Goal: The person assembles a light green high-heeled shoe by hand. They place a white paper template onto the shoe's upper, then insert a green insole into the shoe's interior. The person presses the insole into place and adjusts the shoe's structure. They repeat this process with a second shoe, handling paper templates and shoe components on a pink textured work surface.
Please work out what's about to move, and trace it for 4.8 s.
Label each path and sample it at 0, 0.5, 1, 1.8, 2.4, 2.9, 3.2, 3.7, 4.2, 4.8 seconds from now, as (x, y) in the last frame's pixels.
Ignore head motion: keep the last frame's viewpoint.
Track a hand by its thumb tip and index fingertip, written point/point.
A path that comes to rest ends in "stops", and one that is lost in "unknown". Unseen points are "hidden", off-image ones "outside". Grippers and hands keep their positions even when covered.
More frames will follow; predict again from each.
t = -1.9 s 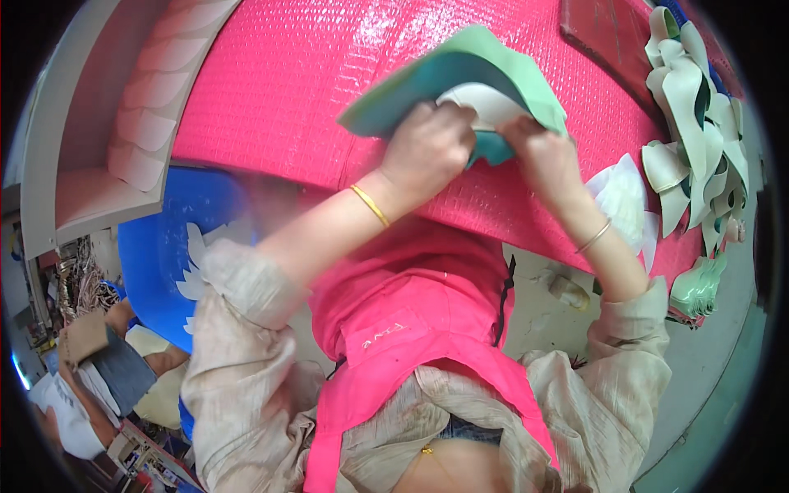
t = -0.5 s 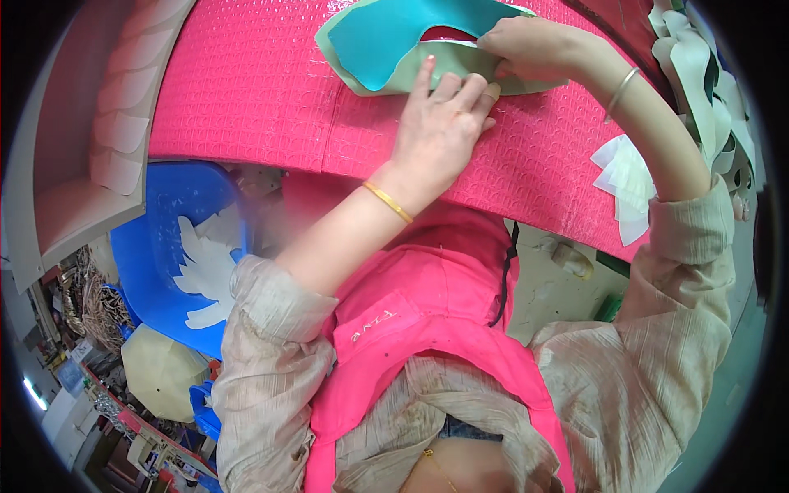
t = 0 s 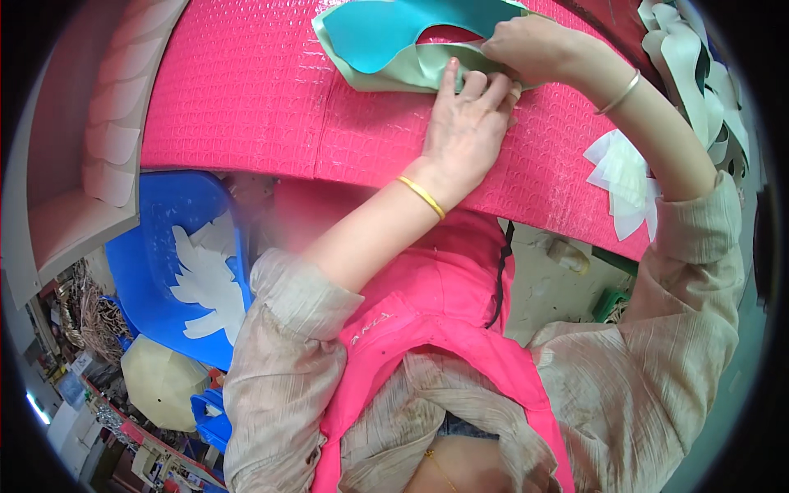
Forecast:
light green shoe upper with teal lining: (417, 49) (441, 38) (549, 34) (555, 34) (493, 46) (497, 48) (497, 48) (498, 49) (491, 44) (516, 50)
left hand: (505, 117)/(515, 85) (525, 112)/(534, 82) (522, 117)/(517, 110) (536, 109)/(534, 100) (469, 145)/(476, 114) (492, 144)/(507, 112) (498, 144)/(510, 110) (522, 140)/(528, 103) (534, 134)/(537, 102) (549, 125)/(551, 90)
right hand: (515, 73)/(510, 59) (517, 56)/(508, 36) (558, 80)/(545, 58) (572, 76)/(554, 44) (500, 87)/(485, 58) (517, 87)/(502, 68) (525, 89)/(501, 66) (538, 87)/(513, 60) (540, 87)/(523, 64) (559, 70)/(541, 52)

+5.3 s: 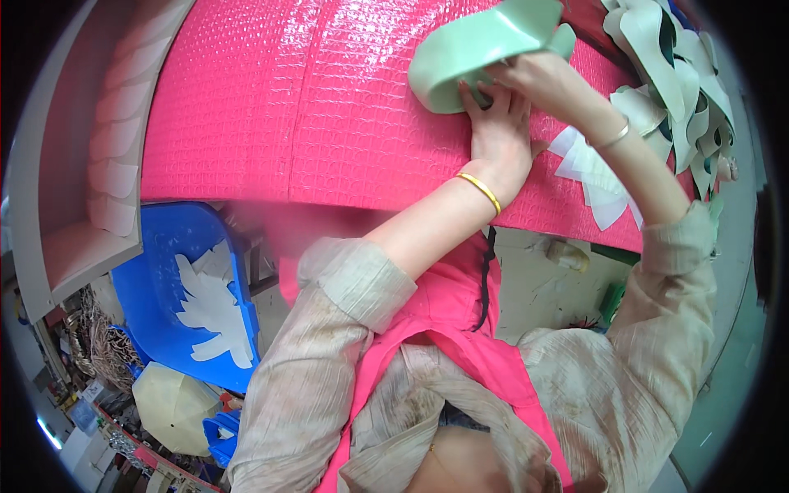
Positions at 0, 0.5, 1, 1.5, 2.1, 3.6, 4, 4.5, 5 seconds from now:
light green shoe upper with teal lining: (481, 52) (479, 39) (468, 92) (494, 52) (364, 60) (403, 103) (422, 131) (424, 183) (420, 145)
left hand: (534, 134)/(516, 92) (410, 113)/(405, 104) (467, 183)/(483, 152) (527, 186)/(516, 163) (325, 186)/(347, 178) (353, 33)/(342, 17) (325, 1)/outside (362, 186)/(378, 147) (369, 150)/(388, 113)
right hand: (510, 87)/(494, 71) (444, 126)/(440, 75) (540, 168)/(531, 147) (552, 157)/(546, 148) (419, 120)/(435, 101) (455, 94)/(447, 81) (458, 87)/(436, 68) (478, 147)/(471, 140) (460, 124)/(448, 116)

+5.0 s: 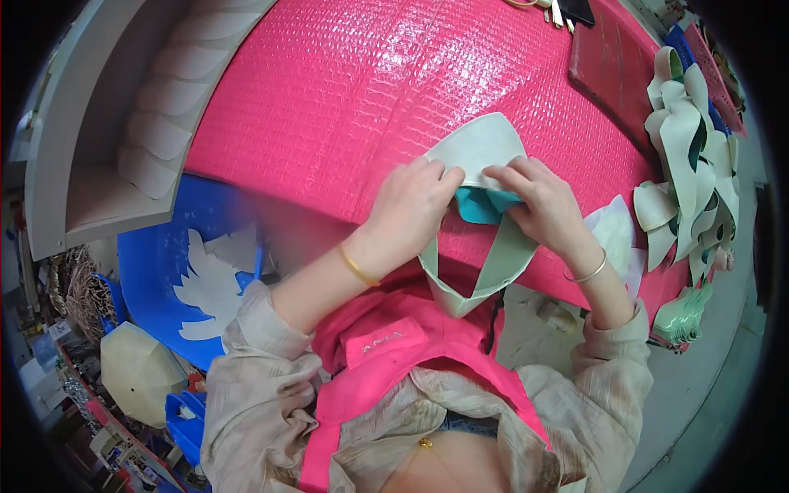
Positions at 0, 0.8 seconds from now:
left hand: (432, 196)/(459, 169) (445, 294)/(445, 280)
right hand: (513, 193)/(505, 184) (509, 131)/(501, 126)

